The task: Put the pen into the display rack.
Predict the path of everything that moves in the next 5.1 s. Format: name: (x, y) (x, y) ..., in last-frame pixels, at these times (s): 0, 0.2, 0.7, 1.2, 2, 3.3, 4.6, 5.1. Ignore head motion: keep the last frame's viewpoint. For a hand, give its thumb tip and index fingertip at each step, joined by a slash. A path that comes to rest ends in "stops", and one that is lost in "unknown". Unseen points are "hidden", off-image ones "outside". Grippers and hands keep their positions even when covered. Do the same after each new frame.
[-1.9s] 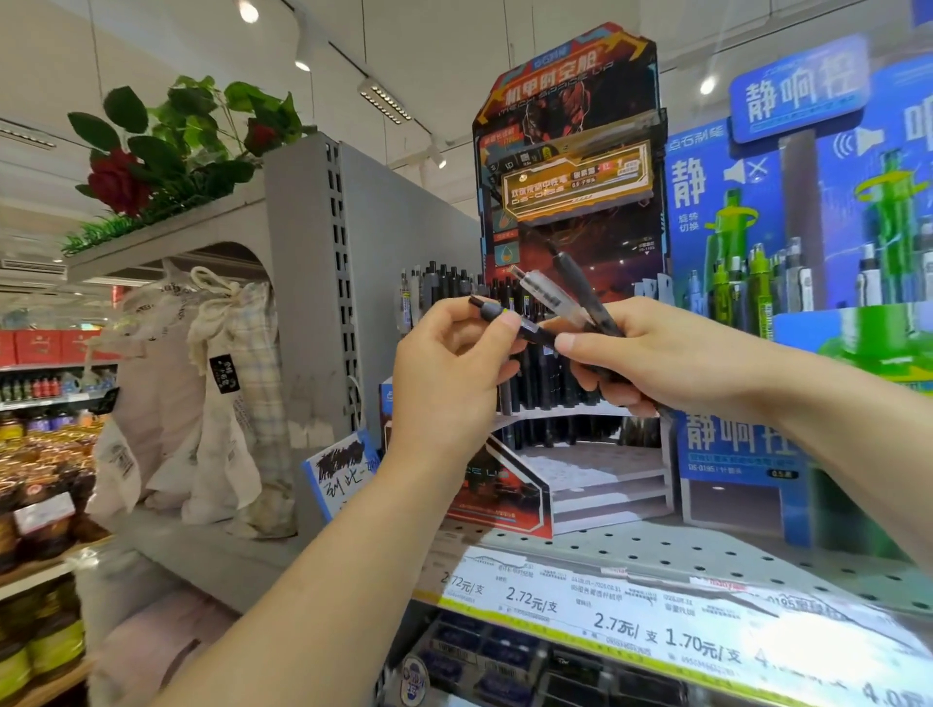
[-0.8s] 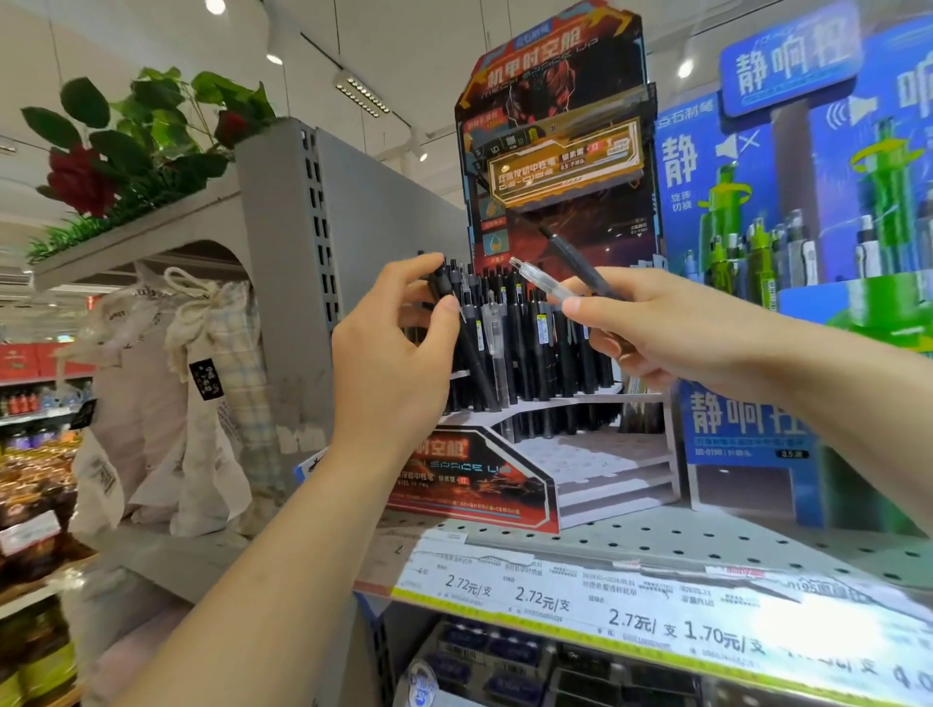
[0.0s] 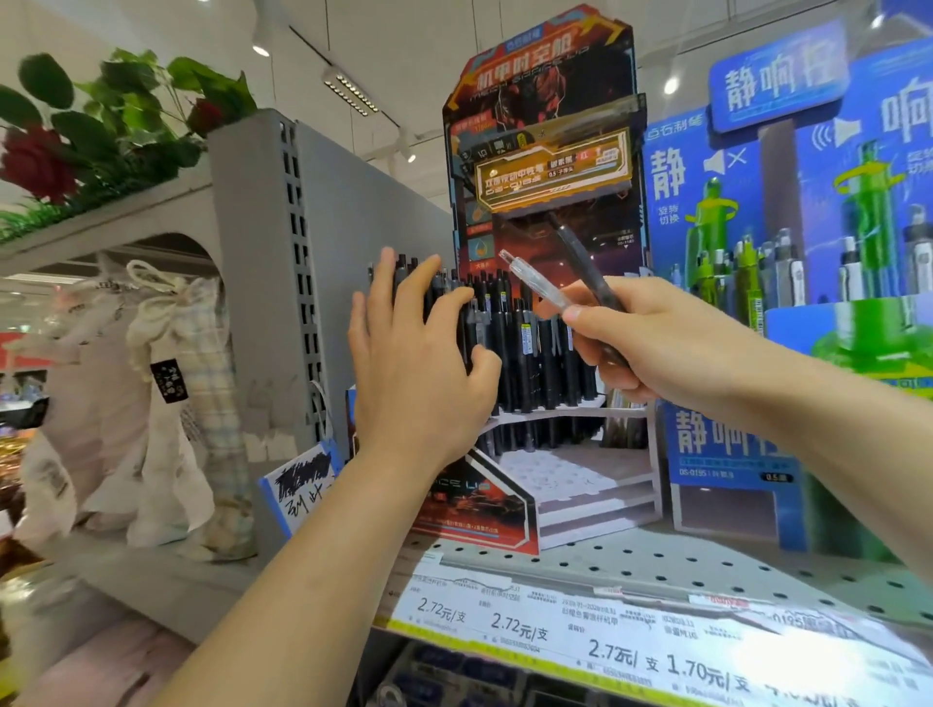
clear pen: (561, 303) (555, 296) (476, 383) (392, 367) (419, 352) (440, 354) stops
dark gray pen: (604, 292) (606, 290) (532, 374) (547, 368) (541, 383) (495, 323) (457, 351) (470, 351)
left hand: (474, 340)/(466, 291) (468, 334)/(462, 283) (417, 343)/(437, 330) (370, 338)/(359, 296) (414, 309)/(419, 259) (420, 399)/(352, 321) (426, 401)/(365, 331) (417, 403)/(365, 334)
right hand: (563, 303)/(538, 317) (565, 300)/(544, 323) (499, 391)/(463, 388) (512, 370)/(478, 363) (509, 374)/(492, 362) (493, 314)/(504, 192) (456, 373)/(434, 271) (463, 402)/(452, 284)

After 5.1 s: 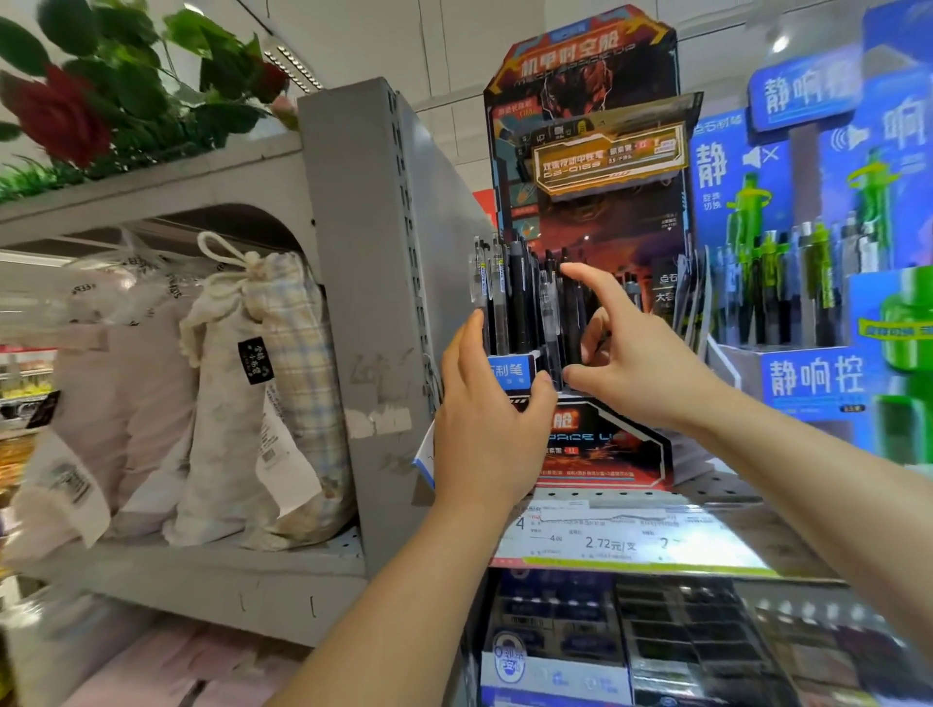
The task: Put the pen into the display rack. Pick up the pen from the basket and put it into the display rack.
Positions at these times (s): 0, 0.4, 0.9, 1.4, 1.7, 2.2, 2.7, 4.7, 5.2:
left hand: (543, 368)/(480, 306) (546, 373)/(482, 309) (857, 585)/(846, 527) unknown
right hand: (562, 369)/(557, 259) (591, 366)/(621, 297) outside unknown

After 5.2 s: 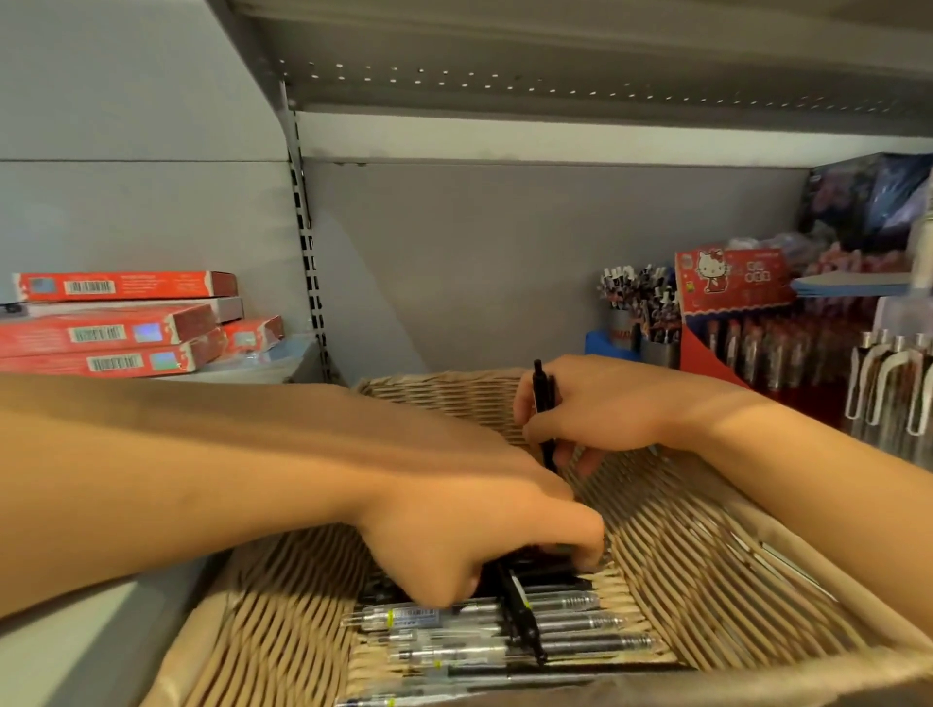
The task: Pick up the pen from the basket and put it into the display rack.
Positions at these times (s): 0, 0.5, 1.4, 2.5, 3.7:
bunch of pens: (545, 413) (550, 410) (532, 439) (549, 439) (545, 435)
right hand: (513, 427)/(509, 432) (510, 373)/(504, 399) (495, 424)/(506, 428) (502, 453)/(517, 458) (515, 466)/(517, 451)

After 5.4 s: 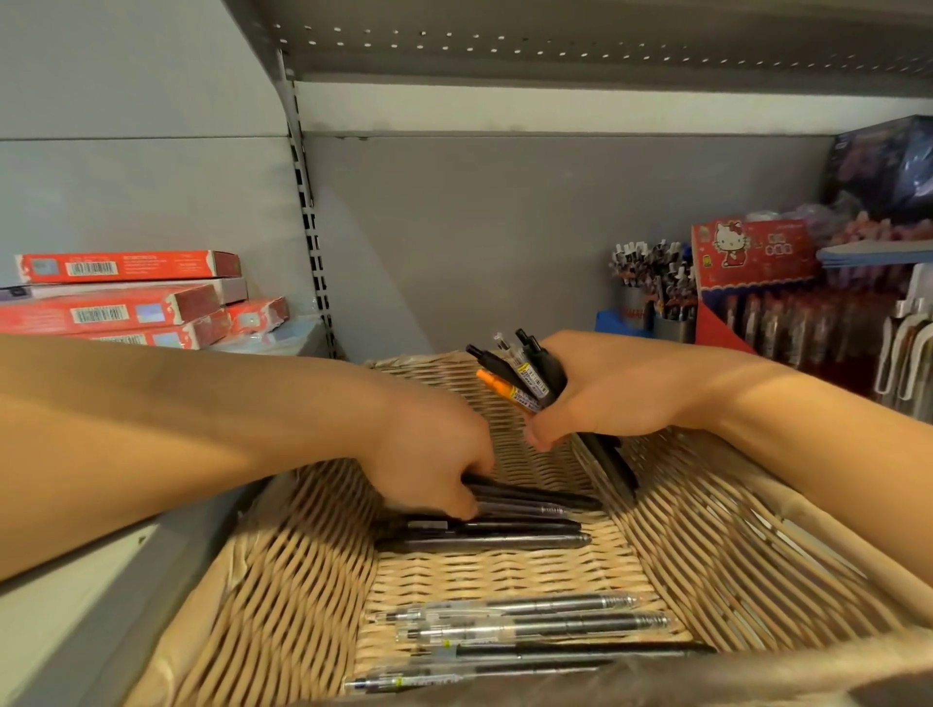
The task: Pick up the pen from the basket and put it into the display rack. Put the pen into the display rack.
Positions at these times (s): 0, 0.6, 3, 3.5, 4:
orange pen: (536, 411) (529, 390) hidden hidden hidden
left hand: (486, 502)/(458, 500) (517, 395)/(511, 393) unknown
right hand: (513, 435)/(515, 418) (506, 430)/(497, 401) unknown

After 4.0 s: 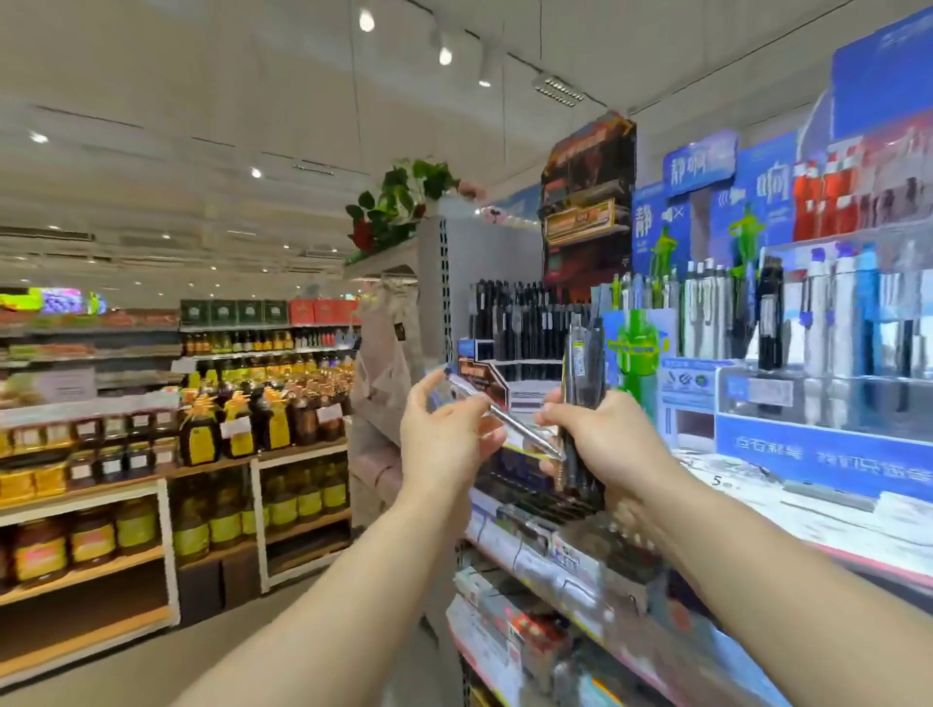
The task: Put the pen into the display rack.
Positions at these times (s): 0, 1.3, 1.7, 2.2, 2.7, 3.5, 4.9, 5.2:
bunch of pens: (582, 408) (536, 338) (530, 341) (534, 340) (548, 316) (535, 317) (564, 288) (539, 306)
orange pen: (566, 401) (501, 337) (495, 341) (479, 337) (457, 323) hidden (468, 323) (468, 323)
clear pen: (503, 415) (479, 329) stops
black pen: hidden hidden hidden hidden (535, 328) (520, 331) (558, 336) hidden
black pen: hidden hidden hidden hidden hidden hidden (547, 294) (523, 312)
left hand: (484, 396)/(446, 366) (484, 314)/(488, 289) (486, 321)/(488, 286) (492, 313)/(483, 288) (469, 307)/(463, 284) (510, 304)/(506, 280) (556, 345)/(559, 293) (506, 299)/(507, 280)
right hand: (538, 411)/(540, 405) (513, 340)/(516, 334) (506, 345)/(510, 339) (508, 344)/(507, 334) (522, 319)/(527, 307) (509, 324)/(507, 322) (545, 294)/(545, 293) (530, 323)/(530, 330)

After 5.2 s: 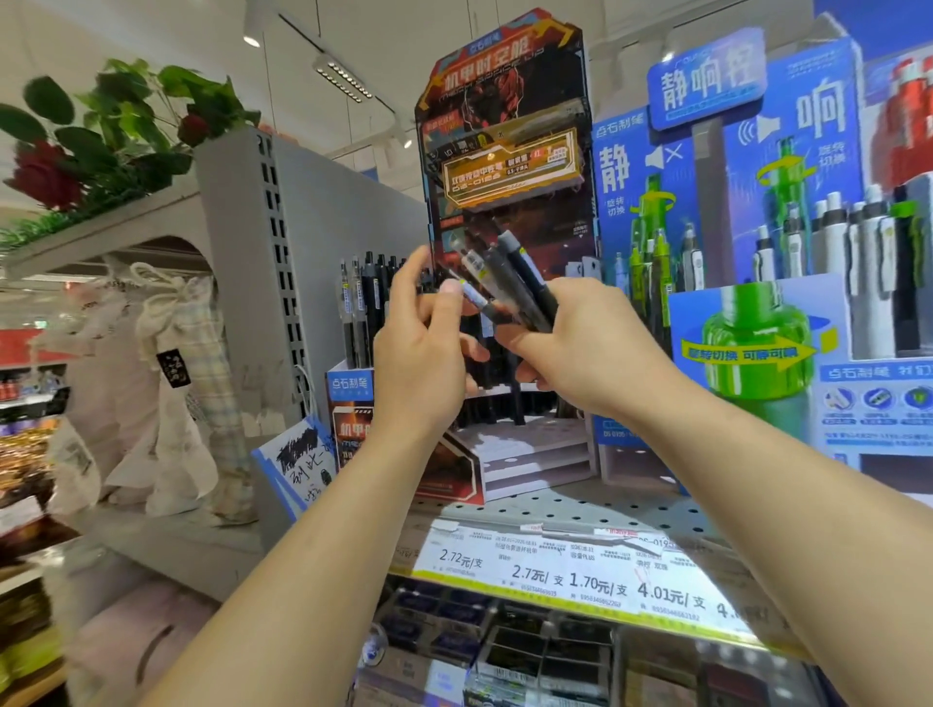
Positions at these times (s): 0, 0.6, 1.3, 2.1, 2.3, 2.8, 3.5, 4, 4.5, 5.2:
bunch of pens: (522, 292) (580, 249) (574, 253) (538, 289) (579, 243) (576, 244) (582, 239) (525, 301) (593, 244) (585, 267)
black pen: (485, 306) (495, 346) (524, 362) hidden hidden hidden hidden hidden hidden hidden
black pen: hidden hidden hidden (493, 325) (491, 335) (518, 369) (543, 357) hidden hidden hidden
clear pen: hidden (566, 239) (561, 243) (515, 289) (559, 231) (559, 235) (559, 231) (485, 310) (523, 349) (549, 354)
left hand: (447, 283)/(440, 247) (482, 304)/(470, 258) (515, 344)/(524, 279) (461, 290)/(459, 279) (448, 297)/(427, 269) (511, 318)/(501, 299) (538, 362)/(537, 273) (458, 291)/(465, 289) (505, 315)/(481, 282) (534, 310)/(537, 268)
right hand: (500, 326)/(511, 338) (548, 255)/(546, 278) (545, 259)/(536, 277) (512, 312)/(509, 330) (554, 254)/(536, 270) (555, 247)/(548, 253) (555, 251)/(542, 262) (495, 309)/(506, 348) (558, 231)/(535, 272) (574, 231)/(561, 253)

